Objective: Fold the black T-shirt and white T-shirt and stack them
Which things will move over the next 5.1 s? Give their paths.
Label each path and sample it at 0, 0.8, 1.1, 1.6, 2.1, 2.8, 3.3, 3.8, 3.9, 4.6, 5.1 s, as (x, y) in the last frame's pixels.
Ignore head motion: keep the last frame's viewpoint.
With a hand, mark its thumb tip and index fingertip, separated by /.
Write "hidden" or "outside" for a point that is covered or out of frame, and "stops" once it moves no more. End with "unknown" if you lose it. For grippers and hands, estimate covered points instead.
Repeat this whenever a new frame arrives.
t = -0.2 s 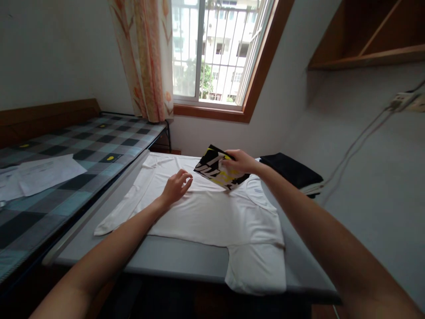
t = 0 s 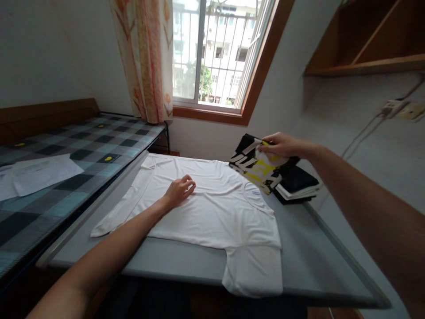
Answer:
folded black printed T-shirt: (260, 163) (282, 168) (289, 169) stops
white T-shirt: (201, 203) (201, 203) (201, 203) (201, 203) (204, 197) (201, 181) stops
left hand: (194, 186)/(194, 188) (195, 191)/(195, 192) (195, 190)/(195, 193) (194, 192)/(195, 188) (192, 192)/(185, 177) (181, 170)/(178, 168) (163, 181)/(154, 174) (157, 181)/(149, 173) (160, 184)/(156, 175) (162, 186)/(153, 179) (157, 180)/(148, 171)

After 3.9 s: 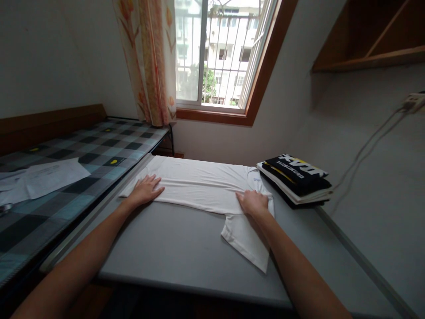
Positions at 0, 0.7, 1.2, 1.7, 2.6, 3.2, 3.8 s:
left hand: (163, 187)/(159, 178) (164, 189)/(156, 182) (160, 183)/(151, 174) (156, 183)/(151, 179) (155, 183)/(144, 182) (157, 180)/(149, 174) (160, 187)/(151, 182)
right hand: (238, 194)/(247, 195) (241, 191)/(248, 196) (236, 192)/(241, 184) (240, 190)/(247, 192) (232, 191)/(236, 190) (232, 192)/(237, 186) (230, 195)/(238, 192)

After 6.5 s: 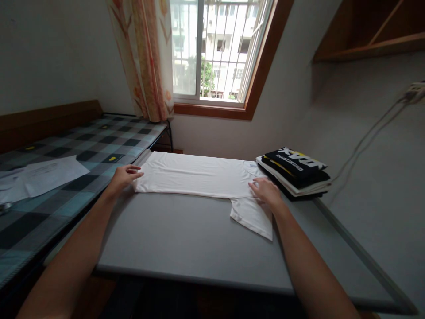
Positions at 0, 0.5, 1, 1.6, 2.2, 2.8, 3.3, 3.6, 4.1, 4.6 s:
left hand: (145, 173)/(141, 171) (141, 181)/(135, 176) (147, 180)/(147, 175) (129, 170)/(132, 167) (131, 172)/(135, 168) (128, 168)/(132, 165) (133, 179)/(137, 174) (134, 181)/(137, 175) (131, 177)/(135, 171) (160, 185)/(157, 186)
right hand: (250, 184)/(253, 182) (250, 185)/(252, 186) (250, 185)/(252, 186) (242, 183)/(243, 178) (236, 182)/(235, 181) (227, 185)/(225, 188) (225, 189)/(225, 193) (227, 188)/(225, 190) (226, 187)/(226, 189) (243, 177)/(242, 175)

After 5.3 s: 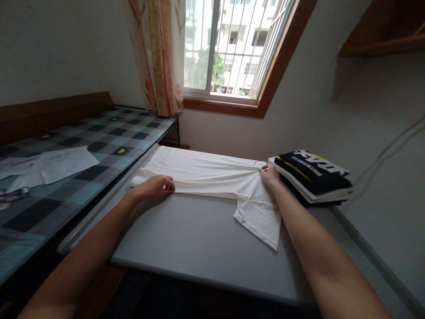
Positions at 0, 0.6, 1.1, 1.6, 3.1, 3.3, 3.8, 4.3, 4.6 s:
white T-shirt: (209, 175) (209, 176) (210, 177) (212, 176) (209, 172) (211, 166) (210, 168) stops
left hand: (173, 191)/(173, 195) (173, 182)/(172, 175) (154, 169)/(154, 166) unknown
right hand: (259, 169)/(260, 170) (227, 173)/(225, 171) (214, 195)/(214, 179) (216, 199)/(216, 186) (237, 185)/(241, 175) (240, 173)/(246, 166) (246, 176)/(249, 170) (251, 185)/(257, 177) (251, 188)/(255, 179)

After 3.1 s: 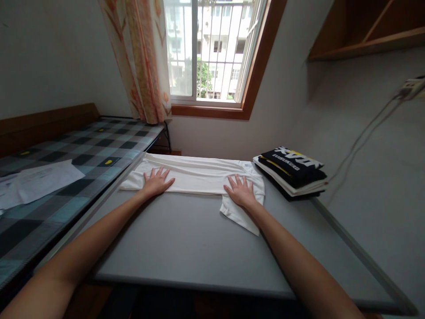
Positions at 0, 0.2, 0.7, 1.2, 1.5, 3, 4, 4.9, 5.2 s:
left hand: (174, 179)/(169, 170) (175, 169)/(170, 162) (169, 173)/(164, 167) (155, 177)/(147, 170) (151, 181)/(141, 173) unknown
right hand: (225, 186)/(229, 176) (228, 174)/(234, 167) (233, 176)/(236, 170) (239, 185)/(245, 177) (239, 188)/(243, 179) (241, 190)/(243, 181) (244, 191)/(246, 183) (250, 189)/(250, 187) (248, 190)/(249, 184)

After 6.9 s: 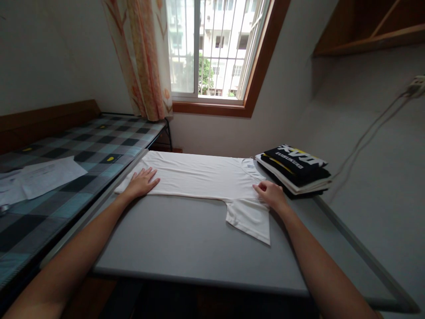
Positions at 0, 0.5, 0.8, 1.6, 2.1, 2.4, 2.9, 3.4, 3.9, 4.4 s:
right hand: (254, 187)/(258, 193) (247, 211)/(248, 208) (245, 208)/(248, 208) (244, 204)/(247, 204) (245, 201)/(248, 203) (251, 191)/(251, 198) (249, 208)/(250, 205) (253, 180)/(253, 176) (250, 190)/(254, 194) (253, 187)/(250, 183)

